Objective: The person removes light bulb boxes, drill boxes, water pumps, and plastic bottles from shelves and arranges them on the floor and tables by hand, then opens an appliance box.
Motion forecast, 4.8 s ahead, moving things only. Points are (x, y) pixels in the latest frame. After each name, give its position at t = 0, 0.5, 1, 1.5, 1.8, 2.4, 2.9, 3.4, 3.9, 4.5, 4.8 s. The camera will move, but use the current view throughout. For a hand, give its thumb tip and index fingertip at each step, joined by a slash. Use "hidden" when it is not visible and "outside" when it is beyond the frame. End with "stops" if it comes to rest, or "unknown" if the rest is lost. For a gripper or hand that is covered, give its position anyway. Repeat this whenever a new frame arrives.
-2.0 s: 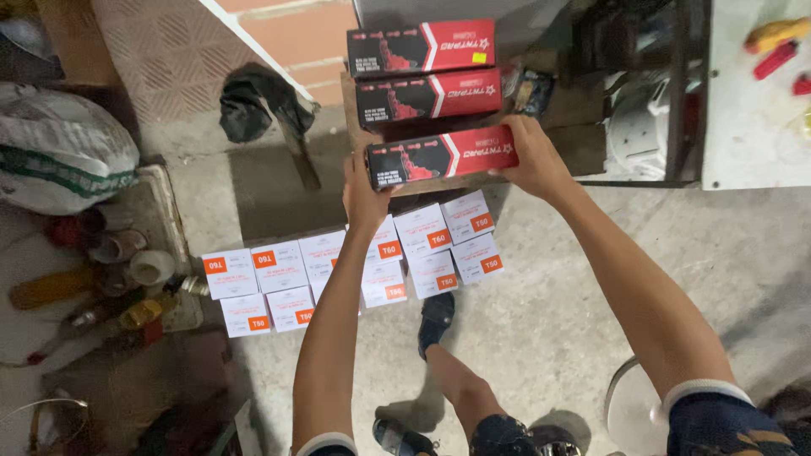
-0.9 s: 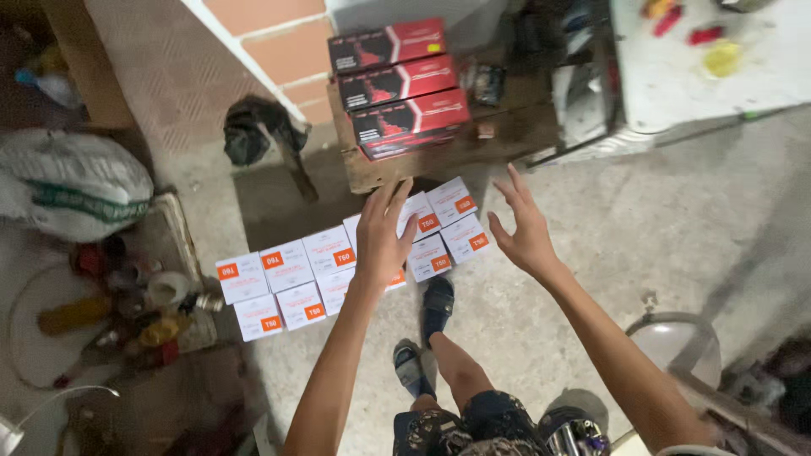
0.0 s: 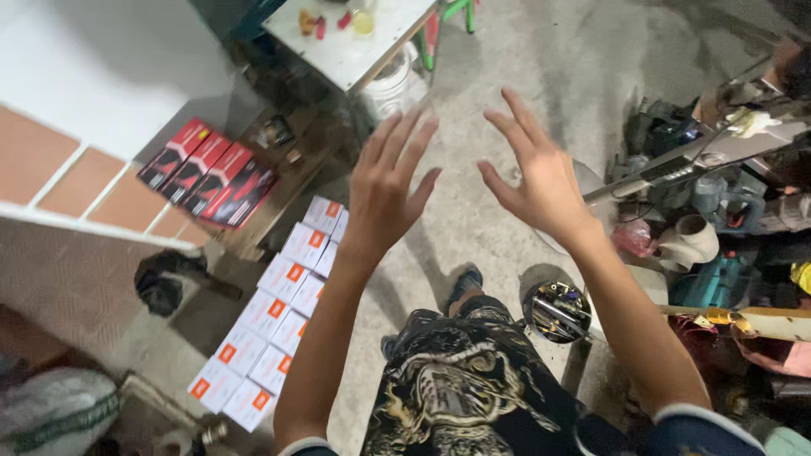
black water pump with teal-labelled tank: hidden outside outside outside outside outside outside outside outside outside (722, 21)
left hand: (434, 169)/(434, 116) (602, 31)/outside outside outside outside outside outside outside outside outside (737, 38)/(718, 43)
right hand: (483, 166)/(489, 113) (624, 37)/outside outside outside outside outside outside outside outside (804, 21)/(795, 42) (703, 46)/(695, 58)

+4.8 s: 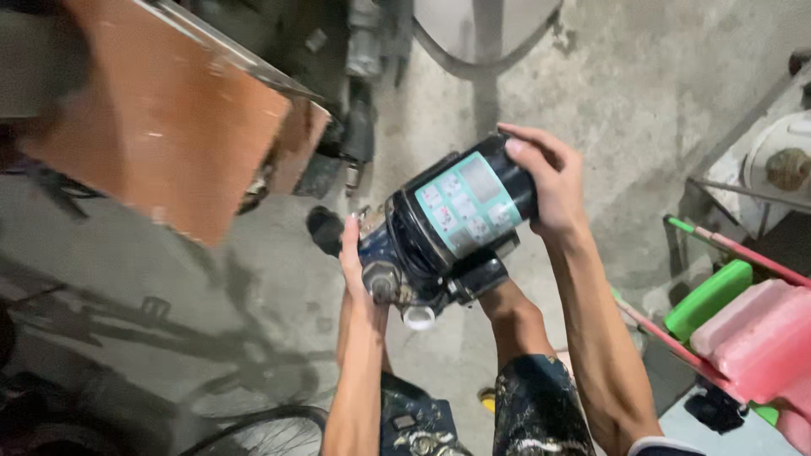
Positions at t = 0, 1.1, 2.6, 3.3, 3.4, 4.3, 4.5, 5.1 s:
black water pump with teal-labelled tank: (446, 228) (413, 112) (417, 118) stops
rusty brown water pump: (35, 57) hidden outside outside outside (427, 212) (464, 201) (460, 170)
left hand: (349, 222)/(379, 213) (360, 127)/(374, 120) outside outside outside (340, 250)/(337, 219) (394, 219)/(395, 203) (417, 185)/(418, 182)
right hand: (511, 148)/(502, 129) (433, 64)/(432, 61) outside outside outside (501, 163)/(493, 127) (519, 156)/(510, 140) (490, 130)/(485, 127)

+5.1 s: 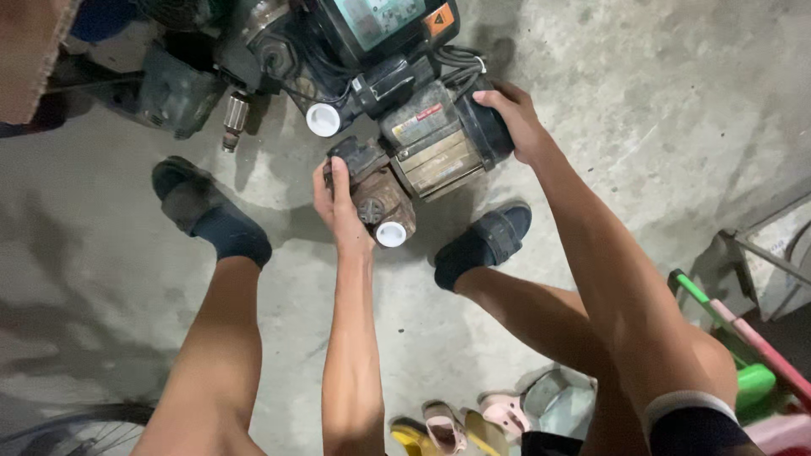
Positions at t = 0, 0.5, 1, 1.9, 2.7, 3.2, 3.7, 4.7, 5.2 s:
left hand: (334, 166)/(342, 159) (355, 157)/(345, 148) unknown
right hand: (482, 99)/(476, 92) (474, 114)/(476, 104) unknown

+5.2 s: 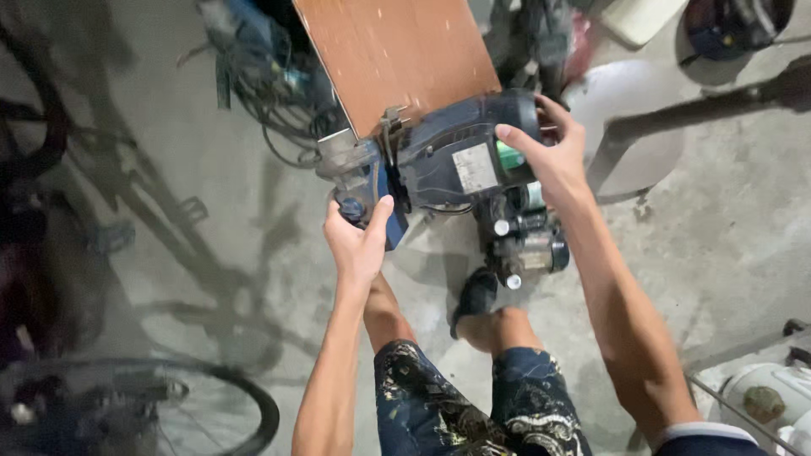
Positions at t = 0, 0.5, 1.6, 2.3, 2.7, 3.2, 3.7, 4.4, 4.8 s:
dark blue water pump with green sticker: (437, 162) (506, 292) (529, 299) stops
left hand: (386, 196)/(363, 182) (463, 324)/(443, 325) (517, 314)/(500, 305) (549, 362)/(546, 339) outside unknown
right hand: (505, 130)/(521, 95) (558, 283)/(573, 251) (560, 283)/(549, 282) (614, 357)/(614, 328) outside unknown

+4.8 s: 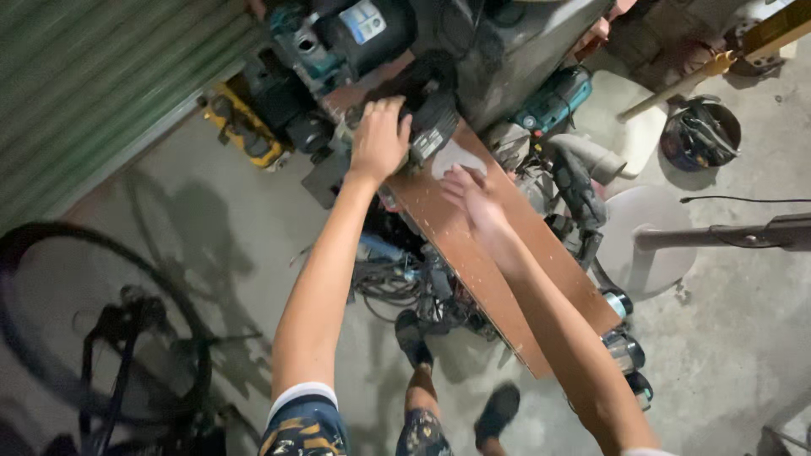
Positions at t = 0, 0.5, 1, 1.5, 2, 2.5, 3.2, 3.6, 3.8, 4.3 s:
dark blue water pump with green sticker: (637, 390) (637, 390) (637, 390) (637, 390) (637, 390) (637, 390) (637, 390) (637, 390) (600, 378) (613, 386)
black water pump with brass head: (412, 120) (410, 114) (428, 199) (567, 355) outside outside (632, 420) (632, 412) stops
left hand: (407, 119)/(401, 101) (410, 72)/(390, 77) (426, 197)/(416, 192) (578, 349)/(561, 340) outside outside/(683, 453) (681, 429)/(671, 420) (613, 413)/(602, 407) (580, 388)/(574, 398) (598, 406)/(588, 410)
right hand: (459, 171)/(454, 164) (440, 101)/(438, 109) (462, 195)/(451, 207) (596, 356)/(580, 361) outside outside (669, 440)/(660, 437) (657, 447)/(662, 443) (650, 451)/(659, 448) outside

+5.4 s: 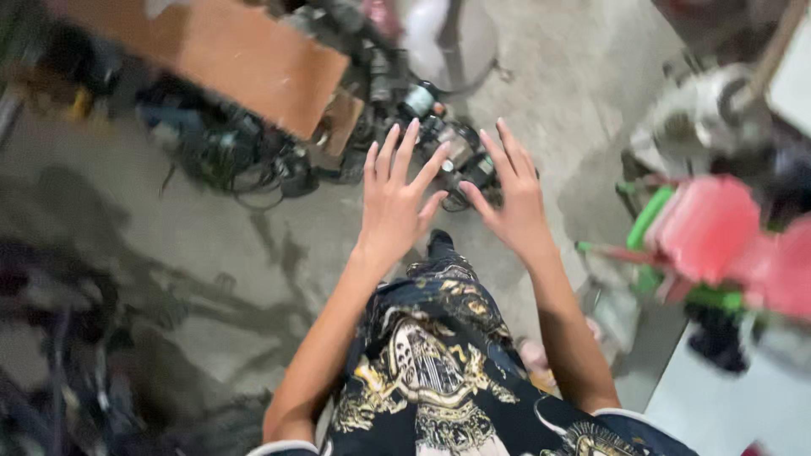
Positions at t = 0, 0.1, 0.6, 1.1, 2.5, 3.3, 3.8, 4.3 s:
left hand: (441, 196)/(448, 144) (426, 181)/(419, 128) (260, 151)/(195, 76) (419, 144)/(427, 53) outside outside outside outside
right hand: (465, 187)/(486, 134) (437, 175)/(448, 114) (293, 132)/(268, 56) (522, 180)/(573, 124) outside outside outside outside

